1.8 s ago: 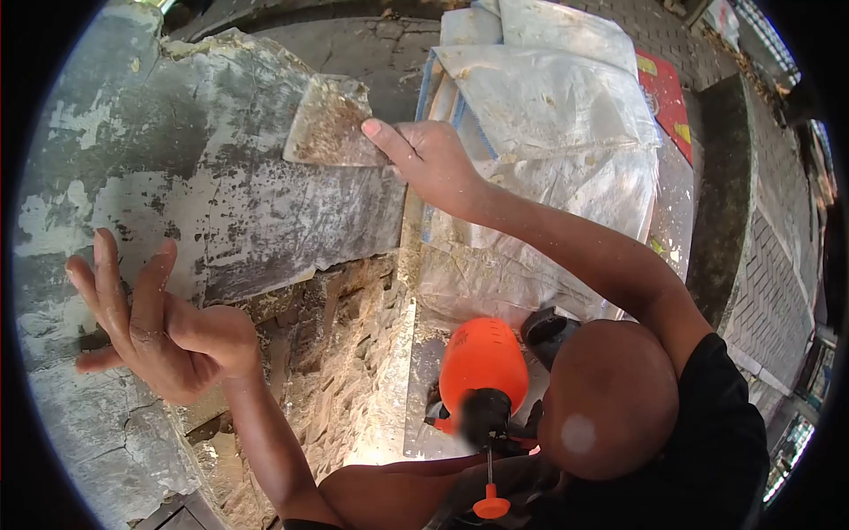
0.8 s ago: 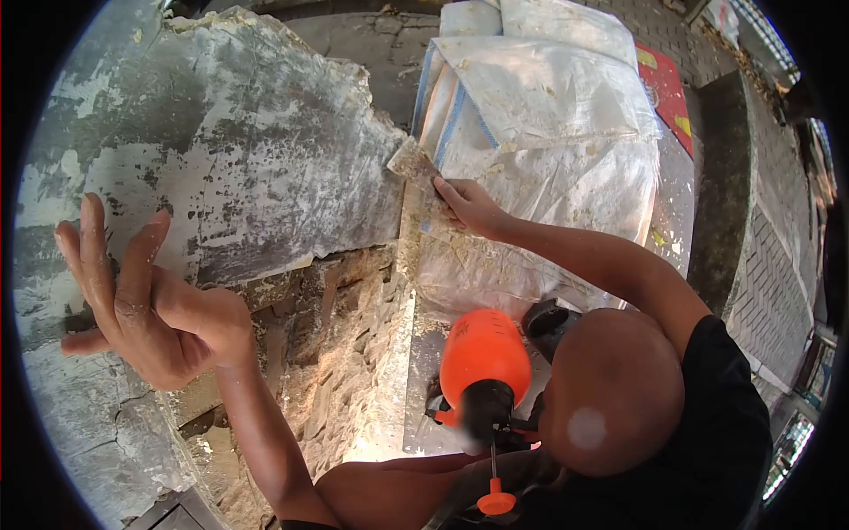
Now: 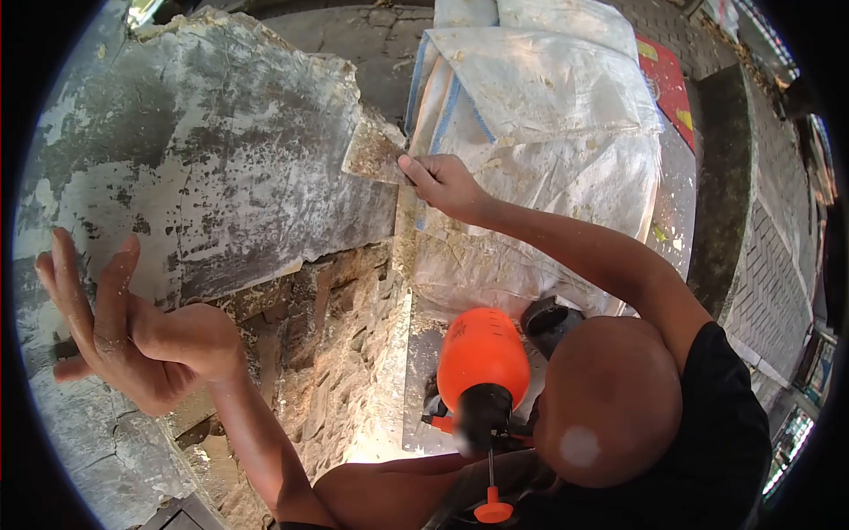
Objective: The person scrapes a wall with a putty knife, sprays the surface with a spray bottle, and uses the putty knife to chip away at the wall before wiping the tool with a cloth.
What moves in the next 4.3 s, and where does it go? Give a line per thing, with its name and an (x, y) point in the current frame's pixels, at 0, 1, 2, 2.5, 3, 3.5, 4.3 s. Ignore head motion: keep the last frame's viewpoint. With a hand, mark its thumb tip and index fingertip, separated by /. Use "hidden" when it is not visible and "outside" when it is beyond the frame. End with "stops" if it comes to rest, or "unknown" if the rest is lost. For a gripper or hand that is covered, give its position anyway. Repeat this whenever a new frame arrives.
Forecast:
putty knife with wooden handle: (389, 158) (345, 170) (310, 200) (304, 208) (416, 336) (396, 333) (385, 333)
orange pump spray bottle: (483, 378) (483, 378) (483, 378) (483, 378) (483, 378) (478, 383) (467, 366)
left hand: (104, 312)/(112, 242) (104, 372)/(50, 296) (125, 436)/(57, 317) (126, 445)/(61, 335) (420, 347)/(430, 292) (387, 361)/(369, 340) (387, 360)/(365, 345)
right hand: (401, 159)/(426, 191) (364, 172)/(406, 192) (327, 201)/(382, 218) (311, 210)/(376, 224) (429, 337)/(459, 317) (506, 405)/(518, 384) (499, 412)/(524, 413)

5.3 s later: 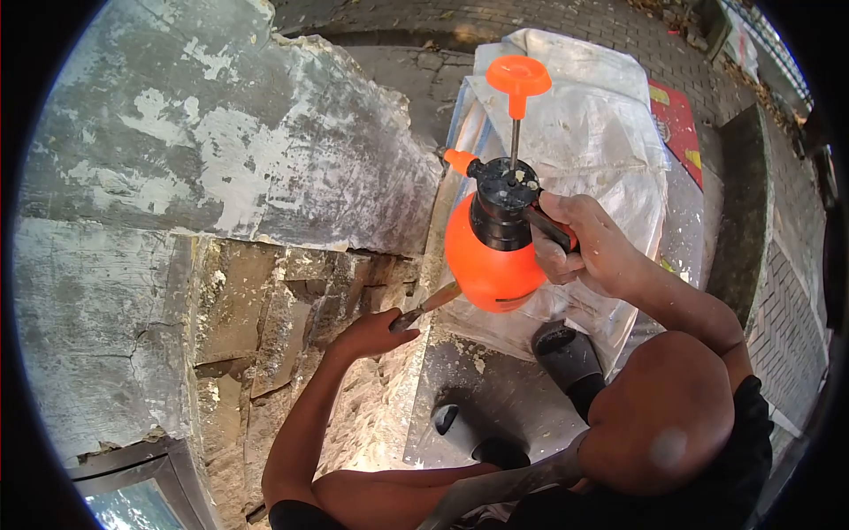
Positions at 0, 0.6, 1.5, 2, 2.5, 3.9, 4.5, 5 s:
putty knife with wooden handle: (417, 313) (416, 310) (410, 298) (411, 286) (416, 293) (424, 281) (409, 278) (407, 278)
orange pump spray bottle: (499, 236) (484, 208) (525, 265) (493, 310) (483, 319) (484, 313) (499, 303) (509, 306)
left hand: (418, 335)/(394, 334) (416, 334)/(392, 332) (411, 319)/(396, 324) (406, 282)/(446, 293) (422, 293)/(439, 304) (415, 267)/(445, 263) (400, 268)/(431, 259) (397, 269)/(428, 258)
right hand: (543, 191)/(565, 253) (488, 146)/(512, 191) (540, 228)/(560, 267) (513, 347)/(555, 353) (512, 361)/(550, 363) (530, 341)/(561, 349) (542, 326)/(571, 339) (551, 324)/(581, 340)

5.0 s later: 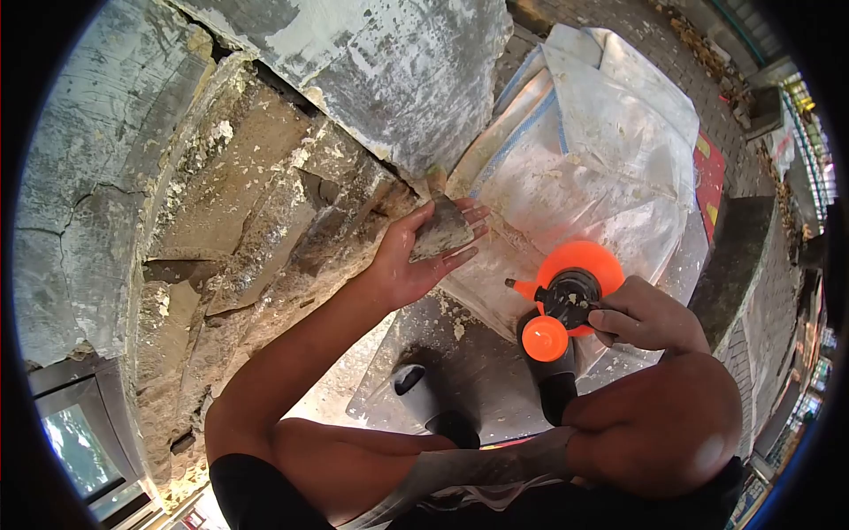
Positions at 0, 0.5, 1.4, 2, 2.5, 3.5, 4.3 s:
putty knife with wooden handle: (440, 215) (444, 214) (459, 225) (473, 238) (477, 203) (475, 191) (452, 185)
orange pump spray bottle: (576, 282) (573, 277) (556, 285) (560, 281) (558, 284) (559, 280) (572, 280)
left hand: (434, 201)/(470, 201) (435, 200)/(475, 202) (456, 209)/(465, 235) (475, 236)/(488, 246) (464, 215)/(470, 230) (467, 213)/(475, 208) (470, 212)/(467, 186)
right hand: (595, 314)/(612, 338) (600, 307)/(615, 333) (592, 318)/(607, 339) (590, 315)/(606, 337) (591, 320)/(603, 336) (591, 312)/(606, 337) (606, 288)/(621, 324)

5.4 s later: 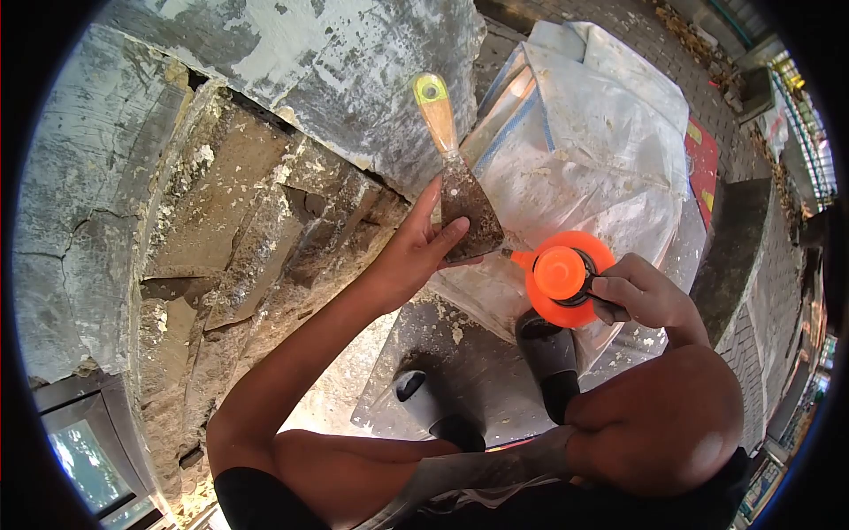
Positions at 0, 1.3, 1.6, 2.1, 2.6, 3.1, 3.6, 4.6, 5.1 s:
putty knife with wooden handle: (456, 176) (455, 175) (448, 194) (437, 200) (422, 207) (427, 225) (421, 232) (424, 229) (412, 246)
orange pump spray bottle: (569, 278) (568, 274) (570, 247) (563, 253) (487, 271) (492, 279) (492, 277) (499, 278) (498, 280)
left hand: (466, 223)/(449, 171) (462, 224)/(437, 184) (449, 223)/(450, 203) (434, 211)/(422, 210) (407, 204)/(398, 217) (413, 219)/(397, 239) (411, 222)/(393, 245) (503, 325)/(469, 255) (521, 324)/(472, 247)
right hand: (595, 283)/(613, 321) (603, 277)/(618, 315) (625, 240)/(621, 290) (598, 293)/(598, 309) (520, 320)/(532, 312) (555, 291)/(544, 291) (563, 303)/(558, 271) (591, 333)/(576, 310) (599, 347)/(577, 320)

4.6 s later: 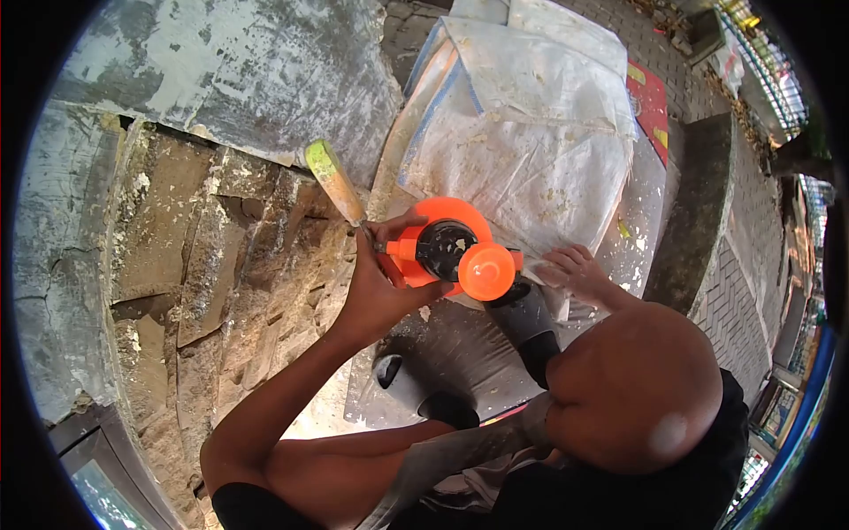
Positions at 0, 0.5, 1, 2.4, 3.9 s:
putty knife with wooden handle: (350, 209) (339, 226) (373, 200) (295, 290) (311, 283)
orange pump spray bottle: (442, 245) (439, 247) (464, 244) (394, 317) (385, 321)
white woven sack with blue stripe: (517, 146) (517, 146) (517, 146) (517, 146) (468, 162)
left hand: (447, 289)/(400, 226) (462, 283)/(398, 216) (478, 276)/(424, 214) (347, 355)/(320, 313) (340, 352)/(326, 314)
right hand: (561, 287)/(538, 267) (571, 300)/(541, 276) (552, 281)/(533, 267) (539, 302)/(514, 263) (519, 173)/(499, 163)

